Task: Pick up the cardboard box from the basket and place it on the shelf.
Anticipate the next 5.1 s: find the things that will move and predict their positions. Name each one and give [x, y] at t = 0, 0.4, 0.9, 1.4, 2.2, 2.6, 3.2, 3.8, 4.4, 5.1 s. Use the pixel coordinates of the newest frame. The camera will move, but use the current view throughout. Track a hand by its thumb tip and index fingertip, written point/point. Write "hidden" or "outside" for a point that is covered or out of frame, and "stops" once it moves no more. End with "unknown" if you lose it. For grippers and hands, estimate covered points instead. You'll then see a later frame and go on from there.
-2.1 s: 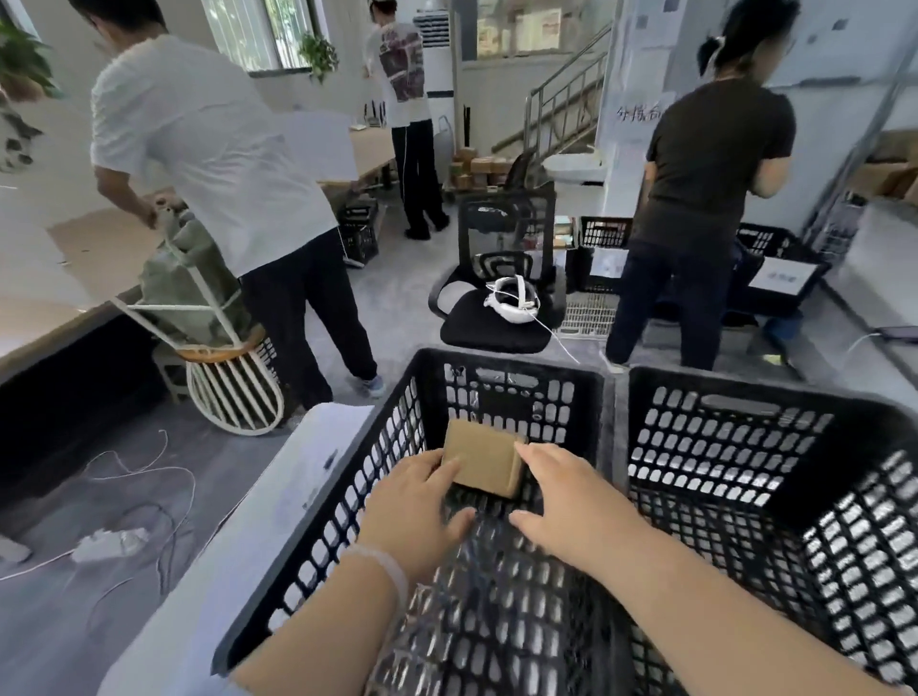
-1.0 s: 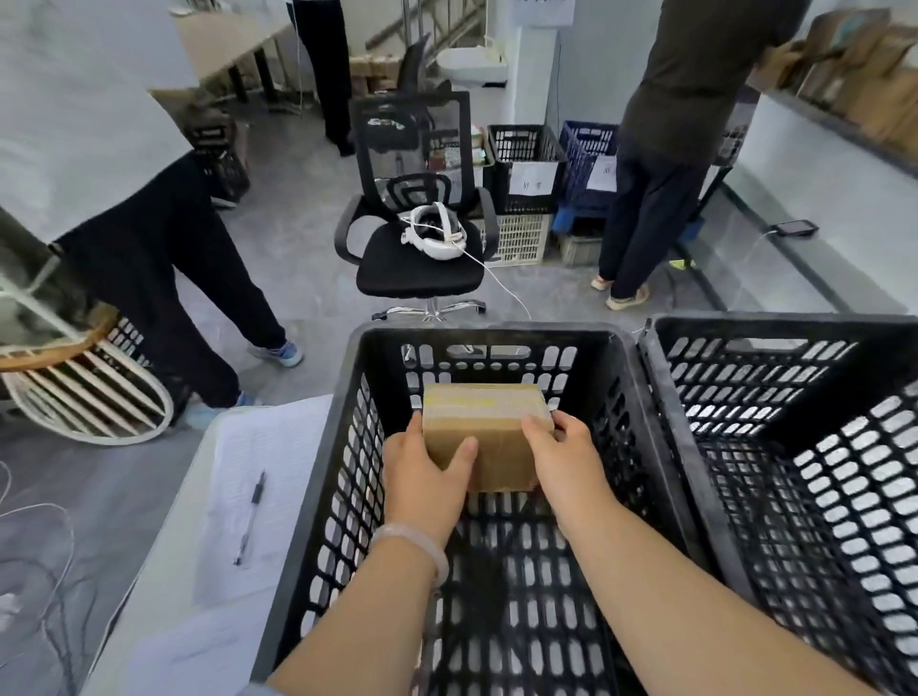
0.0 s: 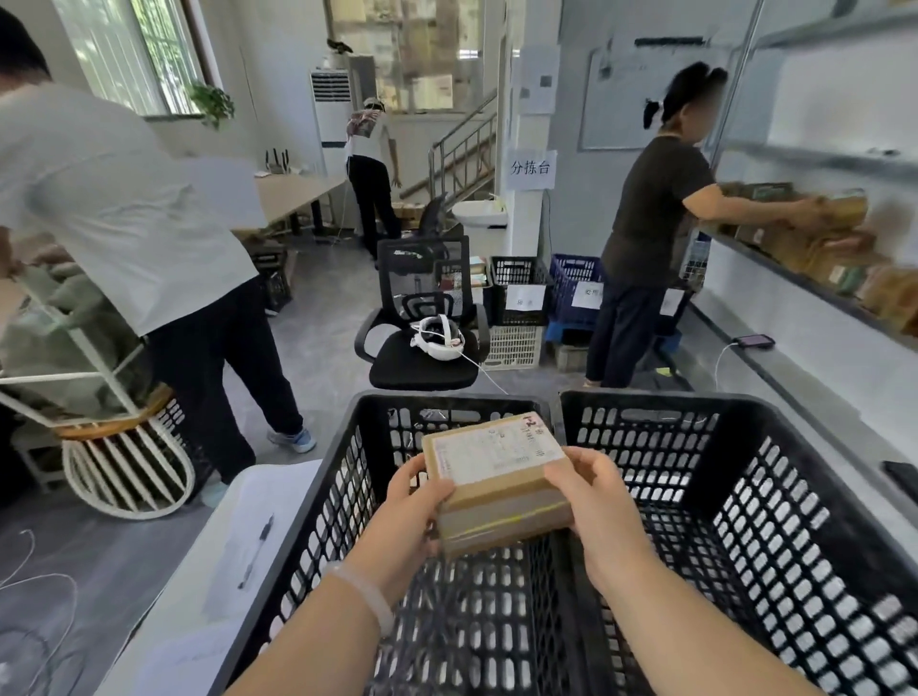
small cardboard box with white label marked 1-2: [495, 482] [506, 464] [532, 484] outside hidden hidden hidden hidden hidden hidden
left hand: [453, 482]/[441, 453] [474, 487]/[438, 437] [506, 487]/[506, 423] outside unknown
right hand: [543, 462]/[553, 451] [534, 461]/[551, 438] [572, 452]/[603, 410] outside unknown

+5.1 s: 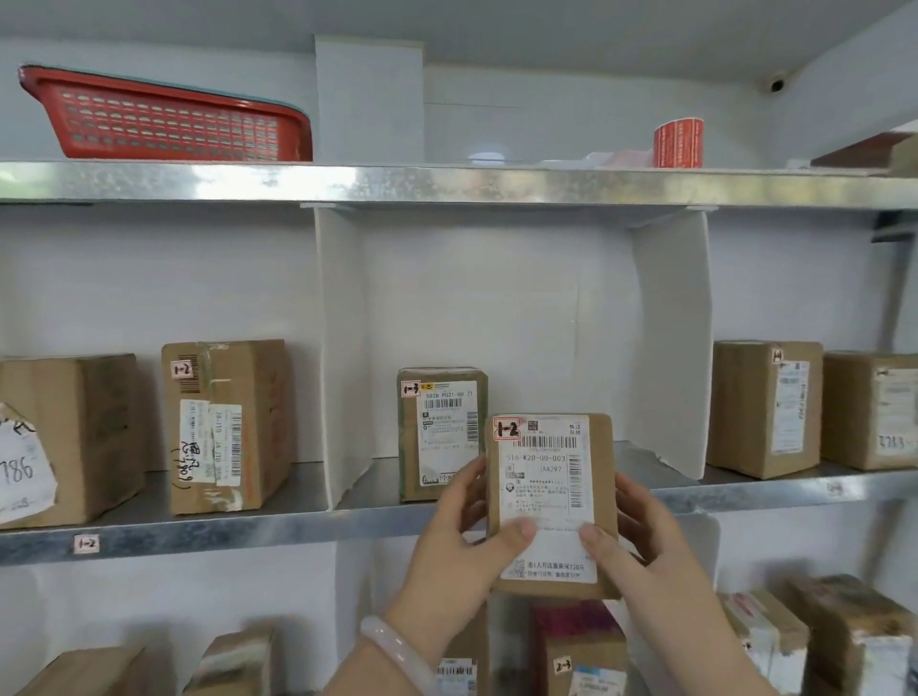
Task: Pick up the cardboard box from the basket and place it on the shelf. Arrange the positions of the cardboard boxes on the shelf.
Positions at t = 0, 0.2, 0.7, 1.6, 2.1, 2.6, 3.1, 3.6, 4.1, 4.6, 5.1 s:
small cardboard box with white label marked 1-2: [552, 505] [567, 457] [584, 424] [569, 432] [578, 431] [578, 431] hidden hidden hidden hidden hidden
left hand: [539, 526]/[494, 458] [549, 480]/[517, 419] [573, 440]/[554, 390] [559, 450]/[531, 406] [563, 474]/[528, 419] [369, 543]/[334, 472] outside outside outside outside outside
right hand: [576, 538]/[600, 474] [592, 477]/[614, 431] [607, 440]/[626, 400] [602, 448]/[613, 402] [604, 463]/[613, 403] [407, 558]/[411, 464] outside outside outside outside outside

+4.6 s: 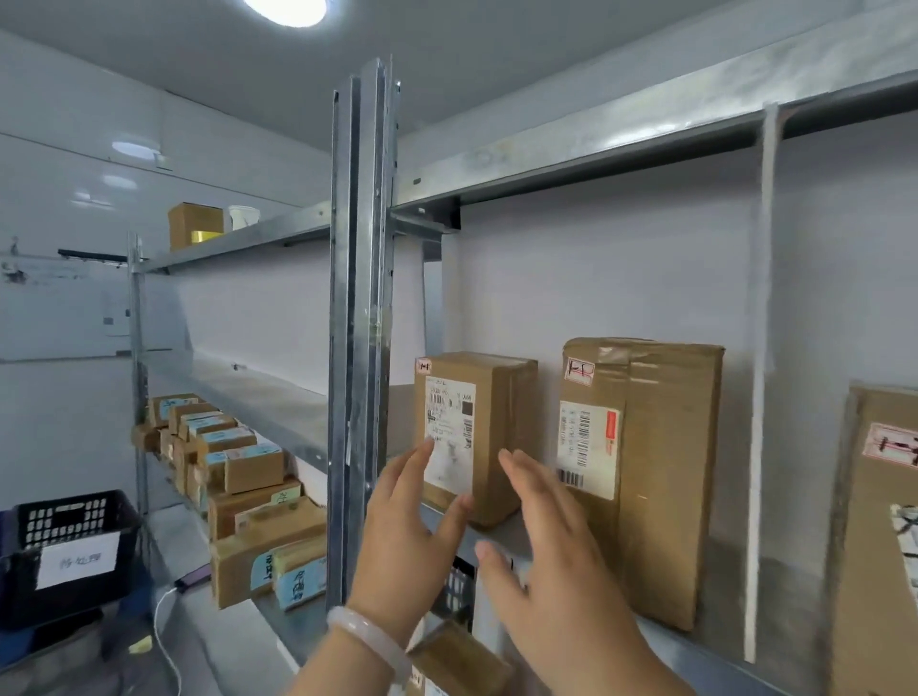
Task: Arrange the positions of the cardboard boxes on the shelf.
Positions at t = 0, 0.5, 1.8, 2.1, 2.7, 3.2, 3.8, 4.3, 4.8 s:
tall taped cardboard box marked 1-1: [637, 474] [637, 474] [645, 476] [642, 473] [633, 457] [623, 452] stops
cardboard box labelled 7786: [878, 538] [878, 538] [878, 538] [878, 538] [878, 538] [878, 538] outside outside [915, 536]
left hand: [466, 496]/[436, 435] [452, 449]/[442, 418] [597, 484]/[574, 396] [598, 486]/[585, 408] [593, 470]/[581, 400] [633, 511]/[608, 405] outside/[857, 488] outside/[842, 448] outside/[874, 452]
right hand: [470, 536]/[491, 449] [474, 460]/[517, 404] [643, 528]/[722, 463] [638, 519]/[700, 459] [624, 496]/[693, 442] [717, 571]/[748, 479] outside outside outside

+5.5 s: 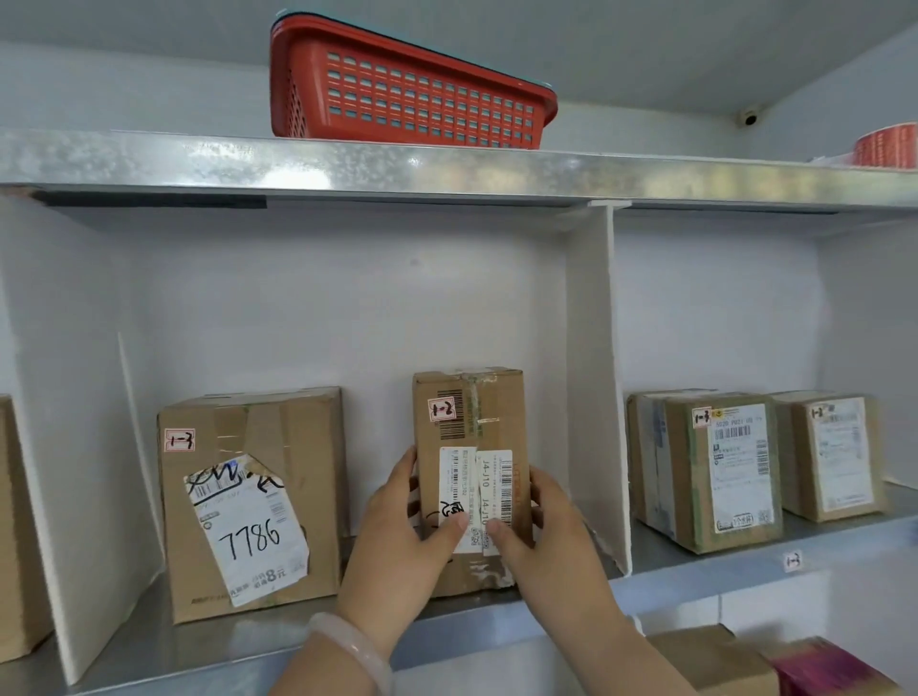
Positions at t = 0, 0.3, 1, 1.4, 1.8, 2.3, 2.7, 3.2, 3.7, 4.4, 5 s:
small cardboard box with white label marked 1-2: [832, 455] [832, 455] [832, 455] [832, 455] [832, 455] [832, 455] [832, 455] [832, 455] [819, 455] [760, 447] [747, 451]
narrow cardboard box with red print marked 1-2: [470, 481] [455, 474] [450, 468] [450, 468] [450, 468] [450, 468] [450, 468] [450, 468] [450, 468] [450, 468] hidden
green-taped cardboard box marked 1-3: [706, 469] [706, 469] [706, 469] [706, 469] [706, 469] [696, 465] [654, 459] [628, 461] stops
left hand: [464, 513]/[427, 439] [442, 506]/[412, 443] [452, 504]/[389, 431] [583, 563]/[545, 474] [757, 536]/[709, 456] [706, 493]/[683, 440] [666, 488]/[643, 440] [750, 483]/[709, 415] [832, 458]/[784, 418] [779, 456]/[737, 422] outside
right hand: [491, 524]/[509, 464] [472, 515]/[494, 463] [499, 507]/[539, 441] [618, 579]/[647, 496] [778, 527]/[808, 464] [741, 480]/[732, 442] [714, 477]/[708, 442] [842, 470]/[859, 413] [865, 464]/[859, 433] [818, 462]/[814, 431] outside

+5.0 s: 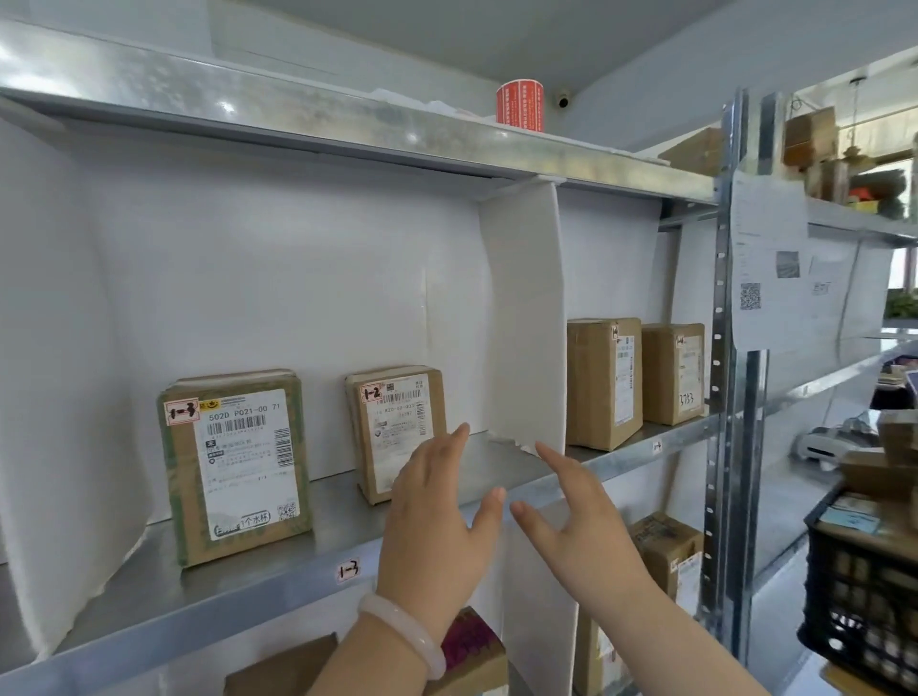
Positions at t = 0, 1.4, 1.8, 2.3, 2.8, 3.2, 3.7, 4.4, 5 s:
plain cardboard box marked 1-4: [604, 382] [579, 377] [590, 374] stops
cardboard box labelled 3753: [673, 373] [673, 373] [673, 373] [673, 373] [635, 374] [616, 371] [606, 376] stops
dark cardboard box with EMS tape: [668, 563] [668, 563] [668, 563] [668, 563] [668, 563] [668, 563] [668, 563] [663, 566] [633, 549]
left hand: [498, 484]/[469, 417] [566, 413]/[541, 373] [596, 406]/[549, 363] [674, 386]/[639, 356] [649, 388]/[628, 363] [640, 385]/[607, 359] [713, 456]/[692, 424] [698, 615]/[653, 573] [668, 594]/[624, 562]
right hand: [513, 499]/[536, 434] [605, 398]/[606, 380] [629, 391]/[631, 359] [697, 374]/[708, 350] [670, 376]/[669, 359] [659, 374]/[661, 357] [717, 455]/[723, 422] [702, 585]/[685, 552] [675, 580]/[654, 549]

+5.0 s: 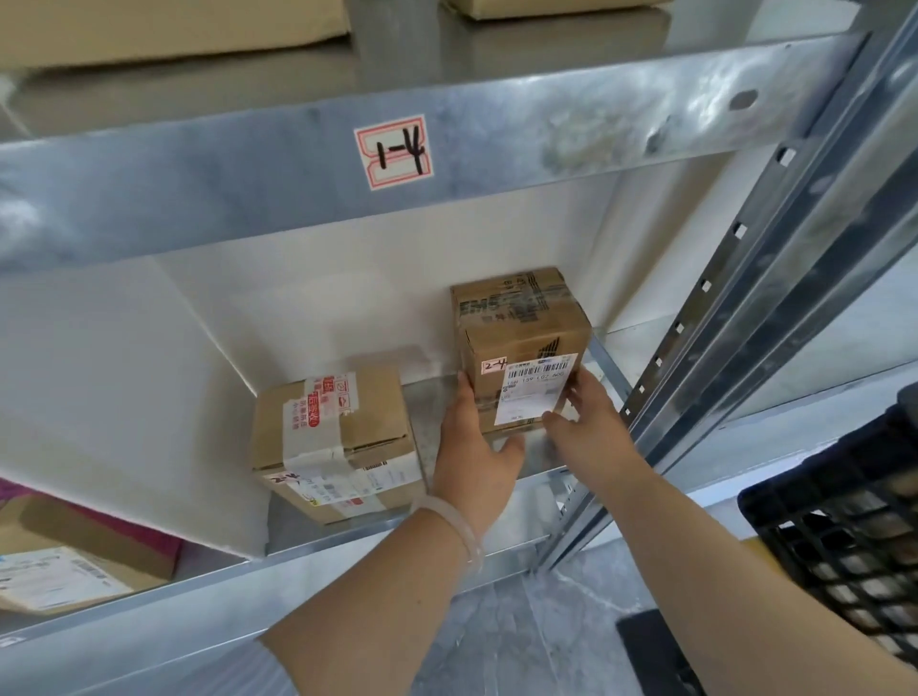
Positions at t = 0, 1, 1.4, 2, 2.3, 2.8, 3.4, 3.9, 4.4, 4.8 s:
cardboard box with white and red tape: [339, 442] [346, 445] [353, 401] [324, 411] [324, 411] [324, 411] [324, 411] [324, 411] hidden hidden
cardboard box with pink tape: [79, 552] [79, 552] [79, 552] [79, 552] [79, 552] [79, 552] [89, 469] [71, 469] [38, 481] [38, 481]
left hand: [519, 436]/[482, 368] [348, 531]/[321, 473] [361, 499]/[345, 433] [365, 527]/[329, 459] [214, 622]/[184, 572] [5, 626]/outside [75, 524]/[28, 487] [57, 540]/[29, 488] outside outside
right hand: [550, 417]/[546, 361] [417, 525]/[414, 453] [405, 487]/[391, 423] [391, 494]/[414, 421] [279, 614]/[279, 559] [77, 612]/[129, 515] [137, 513]/[158, 463] [126, 537]/[192, 467] outside outside

